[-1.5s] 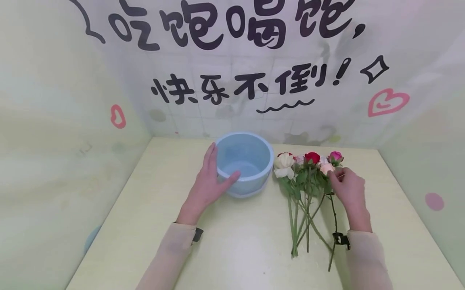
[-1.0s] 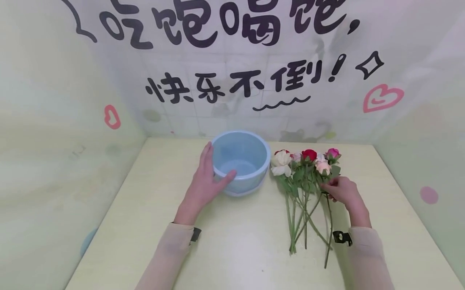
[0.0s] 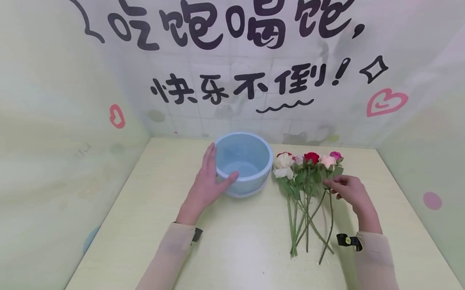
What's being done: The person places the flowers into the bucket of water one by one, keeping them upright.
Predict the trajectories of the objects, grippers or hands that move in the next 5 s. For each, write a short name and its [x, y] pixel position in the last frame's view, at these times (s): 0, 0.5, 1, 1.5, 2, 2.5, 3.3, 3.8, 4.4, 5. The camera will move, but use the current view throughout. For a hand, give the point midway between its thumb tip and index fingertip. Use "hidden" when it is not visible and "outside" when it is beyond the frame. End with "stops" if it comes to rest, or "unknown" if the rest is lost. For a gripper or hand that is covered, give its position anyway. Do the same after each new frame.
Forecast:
pale pink rose: [328, 162] [336, 138] [329, 121] [323, 104] [312, 85] [299, 70] [278, 82] [265, 94] [253, 106] [248, 110]
right hand: [320, 183] [322, 162] [315, 146] [306, 132] [293, 115] [279, 100] [262, 108] [251, 118] [243, 129] [238, 132]

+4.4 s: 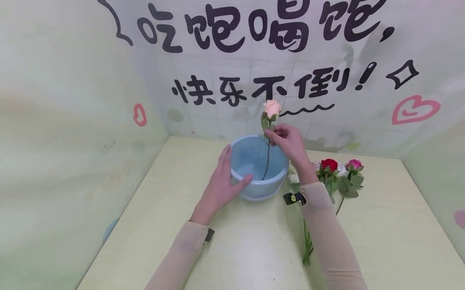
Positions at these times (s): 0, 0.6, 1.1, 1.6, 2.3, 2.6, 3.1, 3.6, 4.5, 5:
pale pink rose: [272, 109] [266, 112] stops
right hand: [261, 132] [255, 135] [255, 136] [255, 136] [263, 134] [278, 136] [297, 151] [321, 171] [318, 193] [317, 193]

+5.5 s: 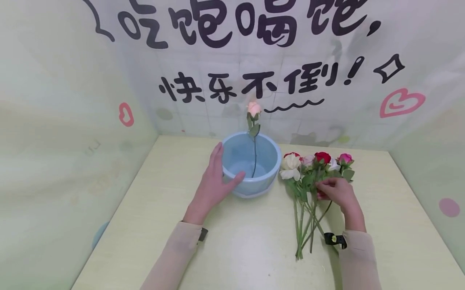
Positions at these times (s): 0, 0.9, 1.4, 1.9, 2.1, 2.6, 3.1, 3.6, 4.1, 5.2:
red rose: [323, 158] [337, 143] [340, 127] [339, 96] [336, 90] [340, 77] [317, 70] [307, 60] [269, 77] [256, 101]
right hand: [309, 186] [319, 172] [318, 158] [313, 135] [310, 129] [304, 117] [286, 111] [276, 103] [253, 117] [246, 134]

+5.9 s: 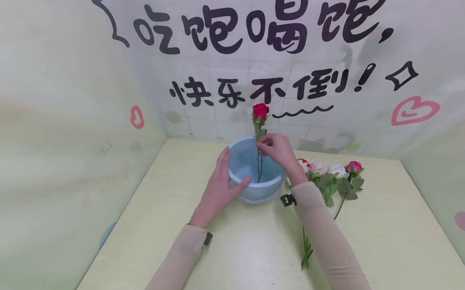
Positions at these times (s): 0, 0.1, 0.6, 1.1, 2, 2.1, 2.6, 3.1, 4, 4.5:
red rose: [260, 111] [260, 111] [254, 112] [251, 113] [240, 116] stops
magenta rose: [355, 168] [355, 168] [355, 168] [355, 168] [355, 168] [355, 168] [355, 168] [355, 168] [365, 163] [372, 137]
right hand: [251, 145] [250, 145] [247, 147] [247, 148] [253, 142] [255, 142] [298, 153] [339, 191] [337, 197] [338, 178]

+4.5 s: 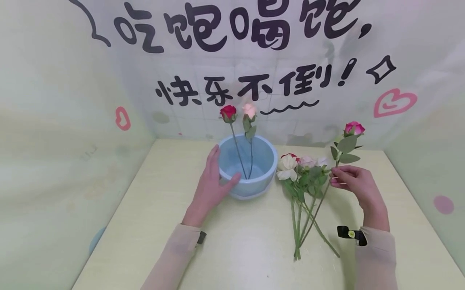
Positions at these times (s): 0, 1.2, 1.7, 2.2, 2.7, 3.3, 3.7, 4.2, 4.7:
magenta rose: [354, 130] [351, 39] [350, 31] [301, 57] [279, 75] [277, 76] [271, 78] stops
right hand: [325, 171] [301, 107] [289, 98] [264, 117] [252, 134] [249, 136] [245, 139] [243, 140] [256, 135]

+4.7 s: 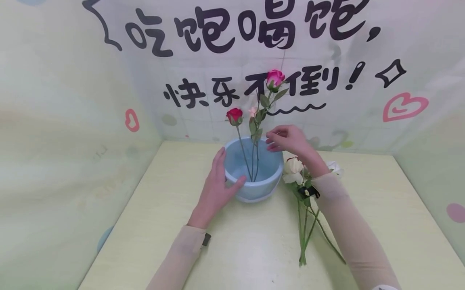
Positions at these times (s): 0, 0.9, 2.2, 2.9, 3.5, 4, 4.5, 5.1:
white rose: [333, 168] [333, 168] [333, 168] [331, 168] [332, 164] [342, 149] [344, 119] [345, 73]
right hand: [261, 136] [288, 149] [315, 194] [315, 192] [319, 186] [328, 175] [325, 150] [314, 113]

